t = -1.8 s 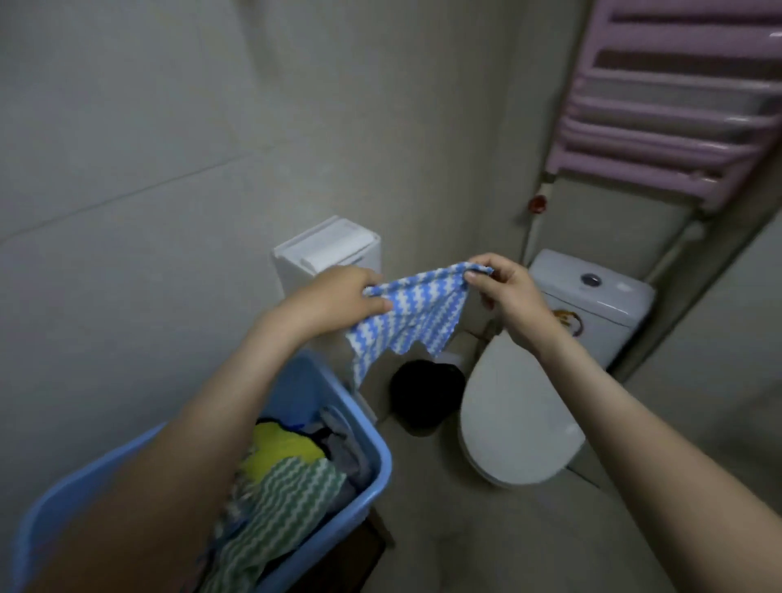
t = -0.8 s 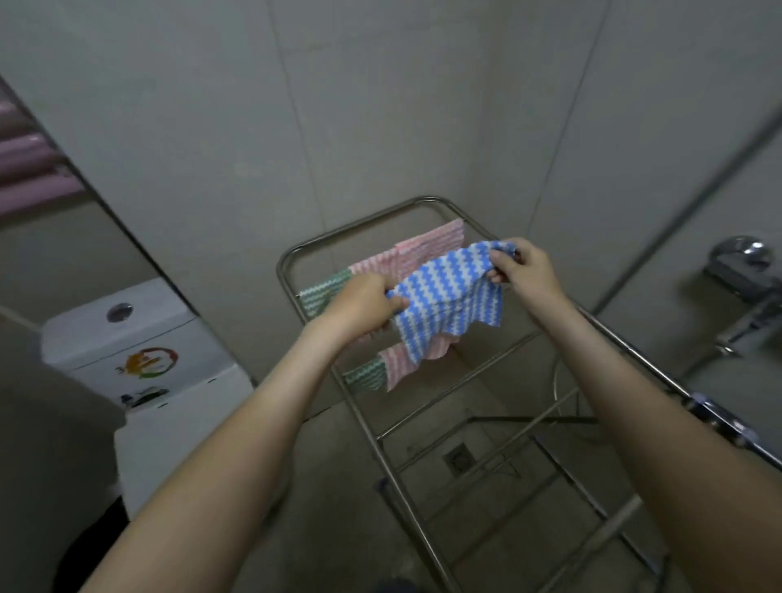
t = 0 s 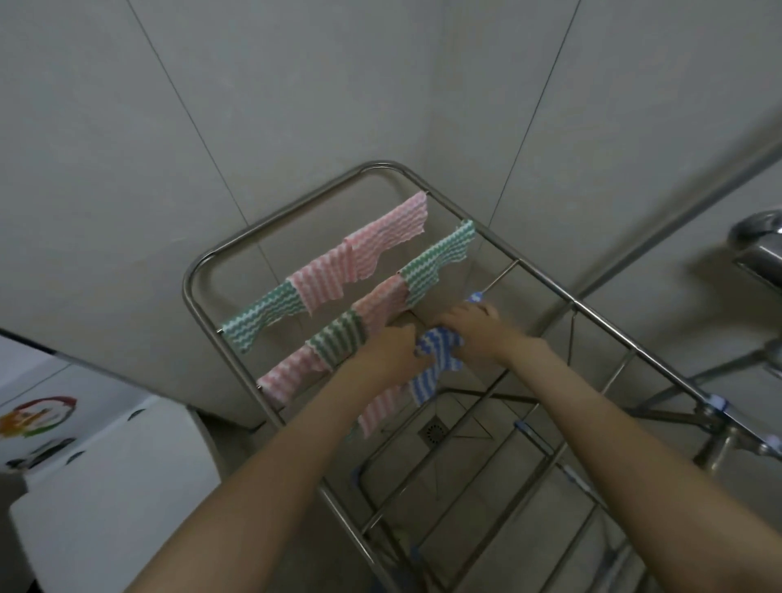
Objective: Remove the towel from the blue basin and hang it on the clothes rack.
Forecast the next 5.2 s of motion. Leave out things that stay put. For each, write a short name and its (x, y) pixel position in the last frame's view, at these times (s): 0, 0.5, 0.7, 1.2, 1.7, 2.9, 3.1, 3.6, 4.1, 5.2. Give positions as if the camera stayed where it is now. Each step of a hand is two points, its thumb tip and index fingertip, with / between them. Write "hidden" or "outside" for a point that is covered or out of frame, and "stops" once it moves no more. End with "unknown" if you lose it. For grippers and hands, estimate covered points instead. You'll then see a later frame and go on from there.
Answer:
green zigzag towel: hidden hidden hidden hidden hidden hidden hidden outside (346, 420) (483, 293)
left hand: (429, 353)/(413, 346) (416, 348)/(393, 324) (403, 381)/(378, 357) outside unknown
right hand: (448, 343)/(430, 323) (443, 351)/(429, 310) (429, 395)/(408, 344) outside unknown

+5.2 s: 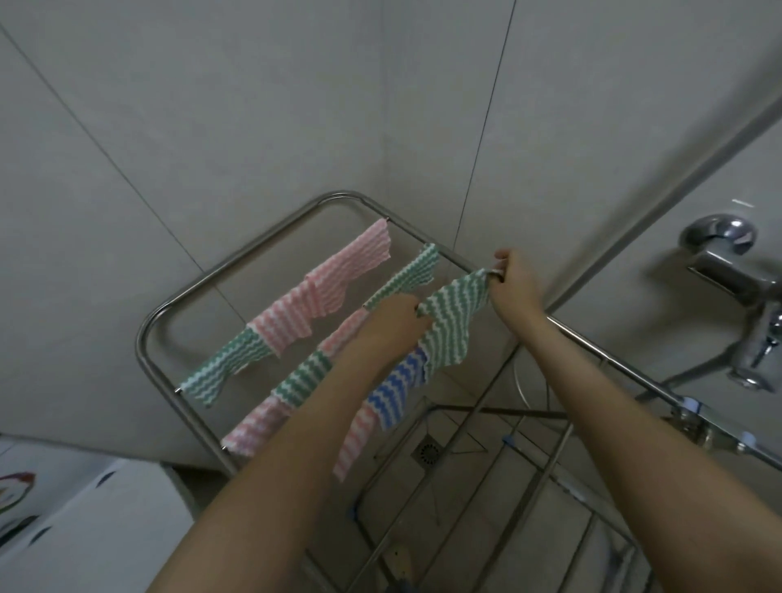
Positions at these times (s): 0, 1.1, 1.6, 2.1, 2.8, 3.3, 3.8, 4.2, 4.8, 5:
green zigzag towel: (452, 315) (443, 329) (454, 326) stops
left hand: (428, 315)/(418, 326) (437, 330)/(420, 325) (408, 382)/(392, 378) outside unknown
right hand: (494, 273)/(497, 257) (451, 303)/(448, 289) (423, 394)/(415, 373) outside unknown

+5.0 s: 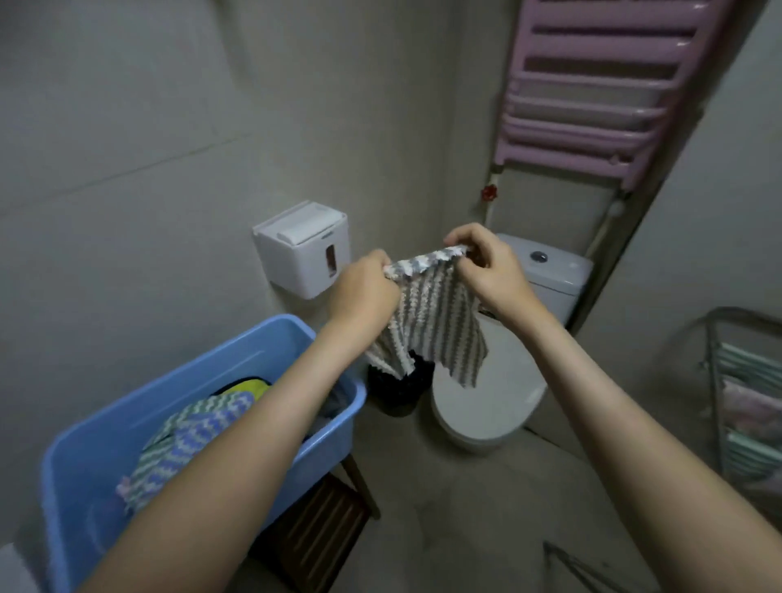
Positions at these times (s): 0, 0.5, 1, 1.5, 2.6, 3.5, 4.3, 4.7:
gray and white zigzag towel: (430, 312) (586, 352) outside outside outside outside outside outside
left hand: (374, 279)/(386, 277) (599, 315)/(572, 323) outside/(773, 388) outside outside outside outside outside
right hand: (460, 263)/(444, 250) (650, 317)/(658, 330) outside outside outside outside outside outside

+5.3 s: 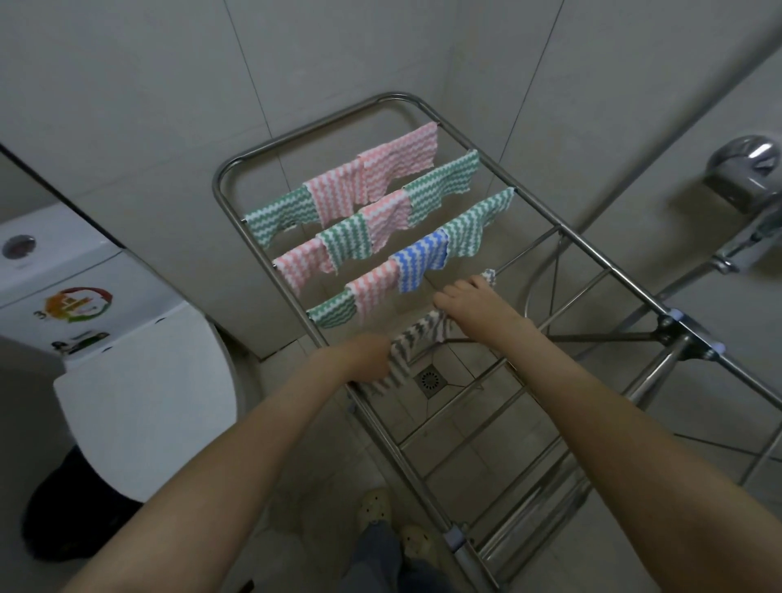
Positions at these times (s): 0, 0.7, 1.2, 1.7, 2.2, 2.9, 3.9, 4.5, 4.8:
gray and white zigzag towel: (418, 339) (406, 360) stops
blue zigzag towel with blue hem: hidden hidden outside outside outside outside outside (156, 382) (349, 271)
left hand: (387, 364)/(383, 364) (359, 327)/(355, 324) outside unknown
right hand: (463, 308)/(440, 301) (388, 348)/(370, 309) outside/(22, 575) outside unknown

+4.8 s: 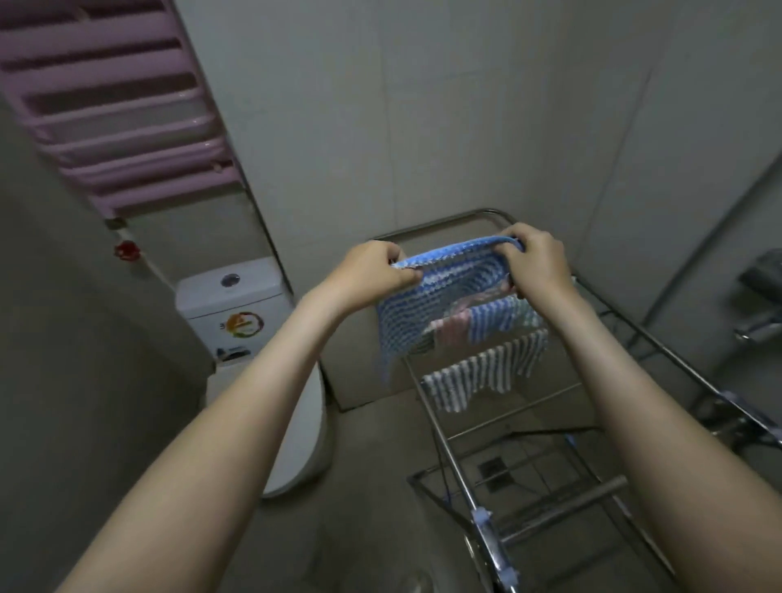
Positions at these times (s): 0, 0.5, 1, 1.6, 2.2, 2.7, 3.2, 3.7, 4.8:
blue zigzag towel with blue hem: (440, 291) (533, 329) (532, 327) (515, 352) (526, 355) (522, 346) (525, 352) stops
left hand: (419, 271)/(390, 276) (526, 296)/(492, 293) (518, 316)/(492, 305) (471, 345)/(465, 346) (531, 344)/(515, 341) (527, 329)/(510, 337) (457, 330)/(443, 331) (235, 446)/(218, 442) outside
right hand: (502, 246)/(494, 249) (590, 273)/(592, 280) (583, 296)/(581, 299) (574, 323)/(576, 310) (556, 331)/(544, 320) (545, 347)/(529, 322) (469, 351)/(464, 315) (274, 431)/(247, 397) outside

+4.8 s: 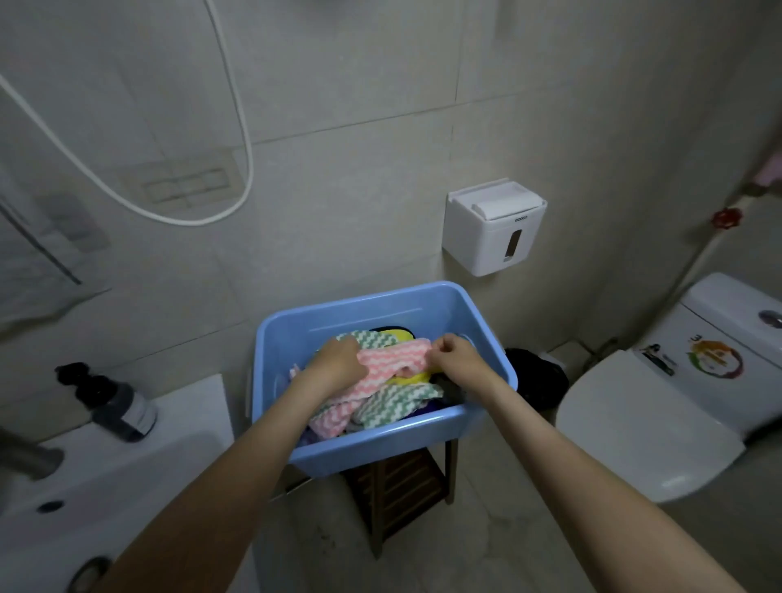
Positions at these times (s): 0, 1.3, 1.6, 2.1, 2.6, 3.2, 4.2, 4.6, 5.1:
pink zigzag towel: (379, 370) outside outside outside hidden outside outside hidden hidden
left hand: (364, 364)/(356, 348) outside outside outside unknown
right hand: (430, 355)/(439, 358) outside outside unknown

